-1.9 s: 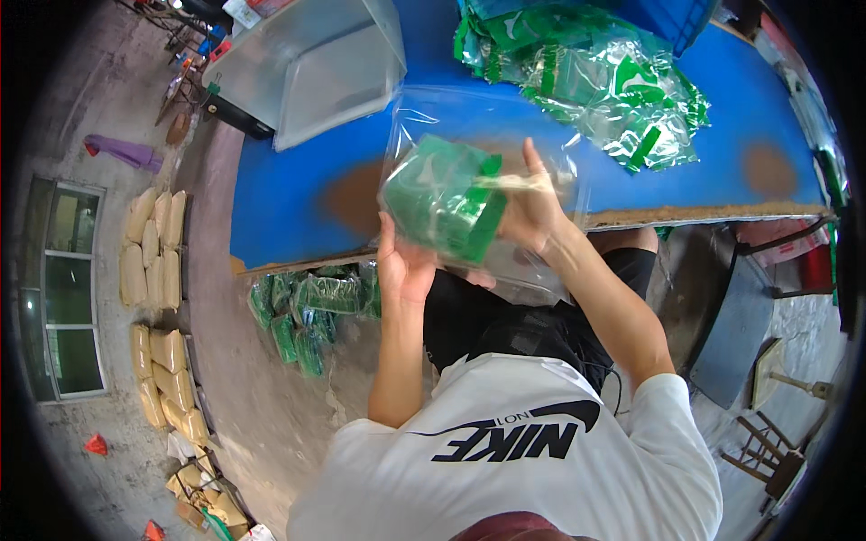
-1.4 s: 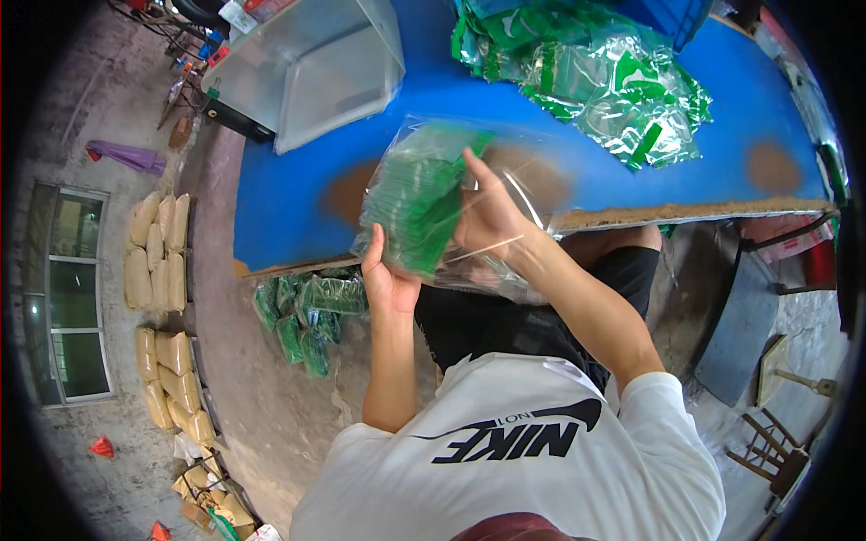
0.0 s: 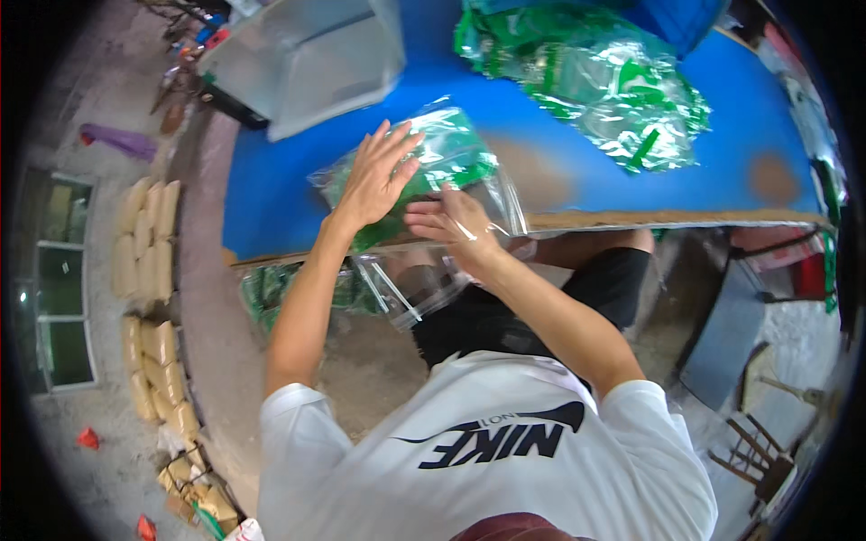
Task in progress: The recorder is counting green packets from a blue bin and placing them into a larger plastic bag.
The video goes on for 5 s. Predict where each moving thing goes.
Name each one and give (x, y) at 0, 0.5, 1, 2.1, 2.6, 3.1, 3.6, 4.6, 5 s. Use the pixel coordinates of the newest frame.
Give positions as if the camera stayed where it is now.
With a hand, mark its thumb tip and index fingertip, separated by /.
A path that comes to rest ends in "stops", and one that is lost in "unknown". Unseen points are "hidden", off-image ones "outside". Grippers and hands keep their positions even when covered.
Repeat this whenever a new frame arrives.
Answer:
large clear plastic bag: (419, 203) (447, 208) (331, 182) (326, 188) stops
stack of green packets: hidden hidden hidden (478, 228) (461, 236) (460, 243) (445, 253) (436, 255) (450, 245)
left hand: (410, 173)/(408, 136) (447, 206)/(448, 163) (349, 187)/(356, 164) (488, 259)/(488, 246) (474, 256)/(478, 243) (460, 267)/(463, 250) (444, 276)/(447, 258) (442, 284)/(439, 261) (451, 266)/(457, 249)
right hand: (442, 187)/(423, 199) (582, 77)/(610, 59) (531, 108)/(556, 75) (593, 178)/(608, 157) (546, 229)/(555, 197) (538, 233)/(544, 195) (555, 230)/(552, 207) (560, 257)/(561, 252) (508, 241)/(506, 210)

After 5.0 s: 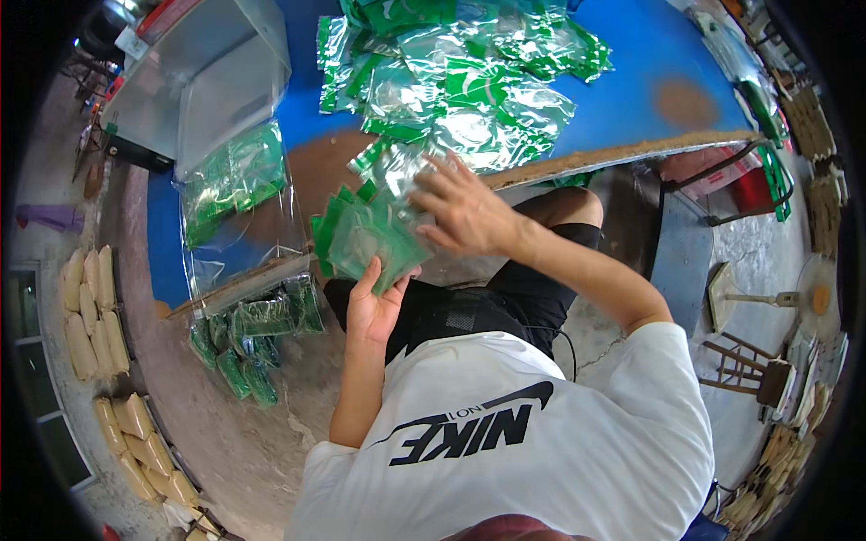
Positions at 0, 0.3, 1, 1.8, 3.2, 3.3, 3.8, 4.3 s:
stack of green packets: (368, 238) (366, 227) (393, 226) (389, 231) (347, 251) (354, 246) (364, 235) (356, 240)
left hand: (373, 259)/(377, 241) (370, 252)/(373, 236) (395, 257)/(393, 235) (390, 256)/(394, 237) (354, 284)/(349, 256) (360, 276)/(353, 249) (372, 273)/(372, 246) (362, 271)/(363, 246)
right hand: (425, 221)/(417, 189) (440, 174)/(446, 145) (451, 181)/(452, 177) (473, 192)/(465, 147) (402, 206)/(386, 199) (395, 187)/(377, 179) (382, 188)/(378, 171) (402, 208)/(387, 186)

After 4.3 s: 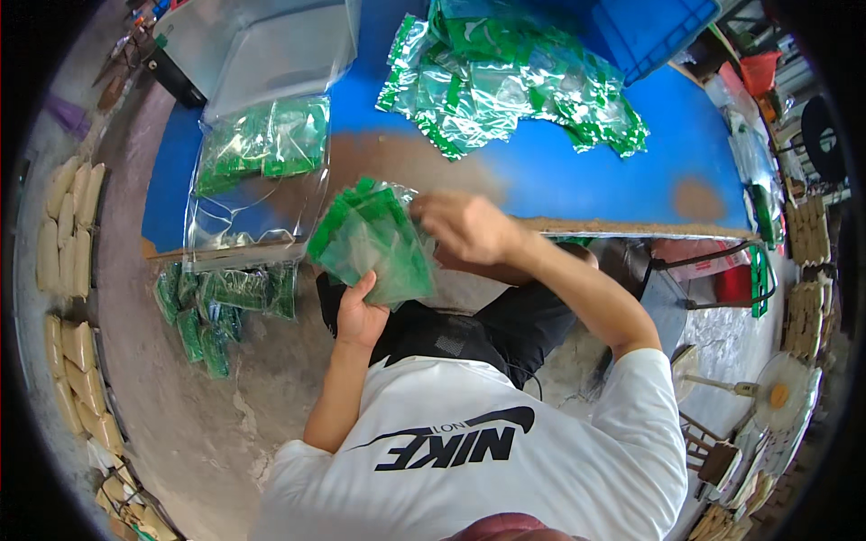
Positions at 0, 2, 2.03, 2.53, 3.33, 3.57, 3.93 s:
stack of green packets: (371, 243) (405, 137) (404, 138) (390, 172) (374, 244) (367, 258) (369, 252)
left hand: (371, 276)/(374, 251) (412, 169)/(382, 116) (414, 171)/(384, 119) (404, 210)/(392, 185) (374, 281)/(378, 251) (365, 303)/(375, 267) (375, 288)/(378, 252)
right hand: (430, 227)/(419, 202) (409, 181)/(435, 126) (407, 183)/(434, 127) (406, 219)/(412, 158) (461, 148)/(483, 112) (453, 192)/(471, 164) (446, 247)/(434, 236)

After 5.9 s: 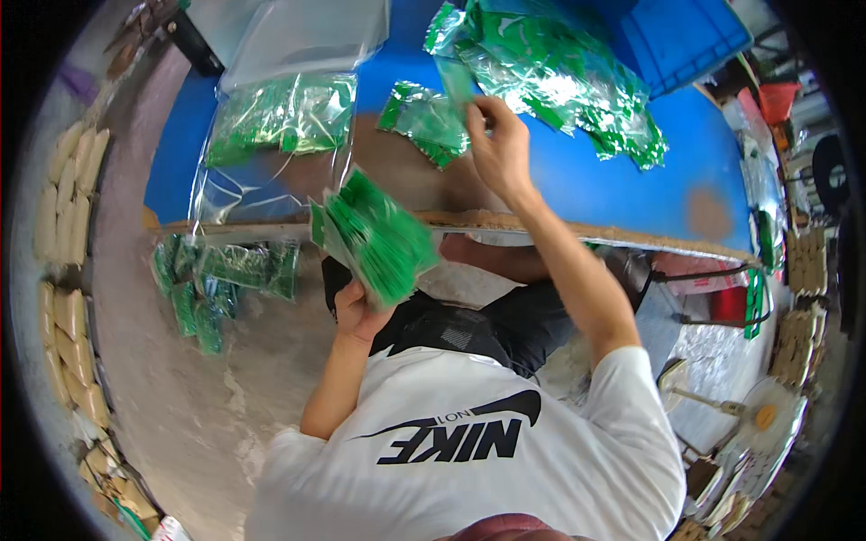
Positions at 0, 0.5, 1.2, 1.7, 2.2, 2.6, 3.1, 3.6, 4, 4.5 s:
stack of green packets: (372, 241) (378, 241) (361, 258) (392, 250) (391, 234) (373, 228) (391, 236) (443, 141) (445, 137) (438, 143)
left hand: (360, 283)/(378, 242) (373, 282)/(380, 246) (354, 299)/(367, 252) (376, 298)/(382, 253) (373, 285)/(384, 242) (366, 283)/(372, 241) (393, 282)/(385, 243) (433, 199)/(418, 127) (446, 179)/(404, 97) (443, 188)/(401, 100)
right hand: (469, 116)/(469, 118) (446, 177)/(446, 139) (453, 220)/(445, 188) (546, 52)/(543, 42) (480, 117)/(471, 101) (454, 204)/(457, 165) (441, 204)/(432, 182) (458, 202)/(502, 97) (446, 188)/(470, 112) (440, 187)/(461, 116)

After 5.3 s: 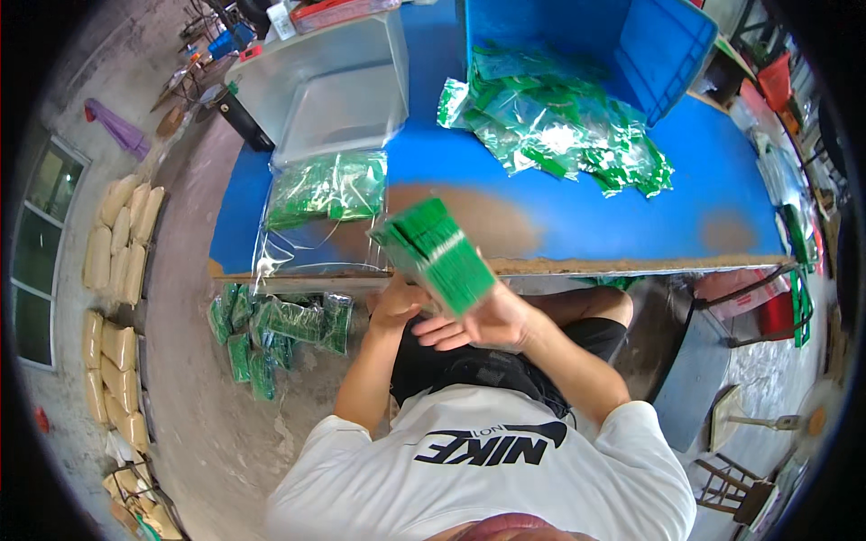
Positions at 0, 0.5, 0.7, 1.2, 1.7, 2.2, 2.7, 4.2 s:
large clear plastic bag: (323, 212) (323, 212) (323, 212) (331, 210) (361, 231) (386, 218) (417, 210) (421, 230)
stack of green packets: (433, 257) (458, 285) (461, 245) (492, 203) (483, 192) (464, 231) (410, 186) (402, 182)
left hand: (431, 297)/(437, 248) (446, 299)/(411, 236) (389, 294)/(347, 236) (305, 267)/(300, 261) (411, 258)/(402, 254) (430, 213)/(422, 205) (483, 206)/(471, 186) (379, 204)/(361, 163)
right hand: (486, 243)/(424, 293) (468, 311)/(486, 240) (471, 278)/(505, 204) (493, 229)/(534, 181) (502, 202)/(504, 181) (469, 222)/(466, 210) (427, 198)/(416, 192) (438, 267)/(453, 230)

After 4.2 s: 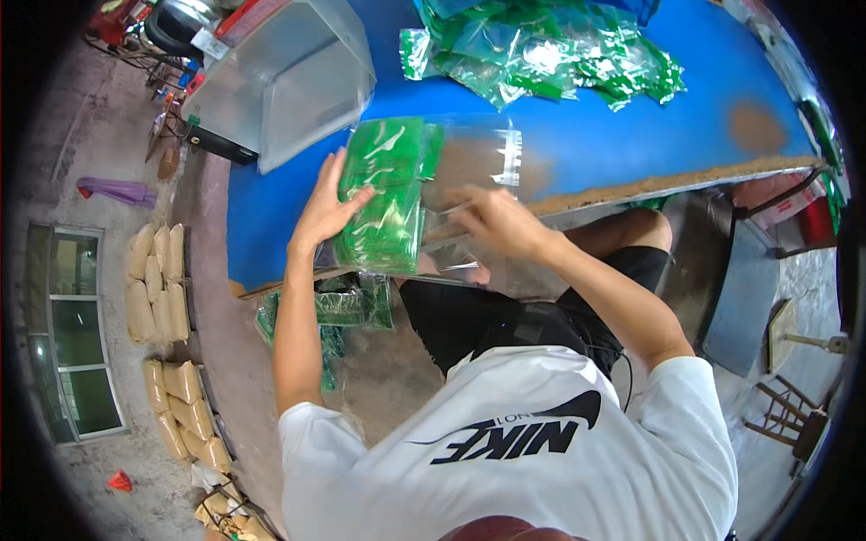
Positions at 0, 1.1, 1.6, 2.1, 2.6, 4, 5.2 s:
large clear plastic bag: (419, 196) (413, 209) (346, 222) (317, 229) stops
stack of green packets: hidden hidden hidden hidden (433, 251) (452, 244) (448, 251)
left hand: (367, 186)/(338, 151) (414, 208)/(400, 156) (334, 248)/(340, 210) (447, 269)/(459, 270) (442, 258)/(440, 246) (456, 267)/(460, 250) (453, 278)/(456, 254)
right hand: (441, 232)/(449, 188) (518, 145)/(510, 122) (483, 85)/(496, 42) (486, 139)/(495, 103) (481, 203)/(471, 174) (509, 259)/(490, 222) (516, 197)/(518, 140)

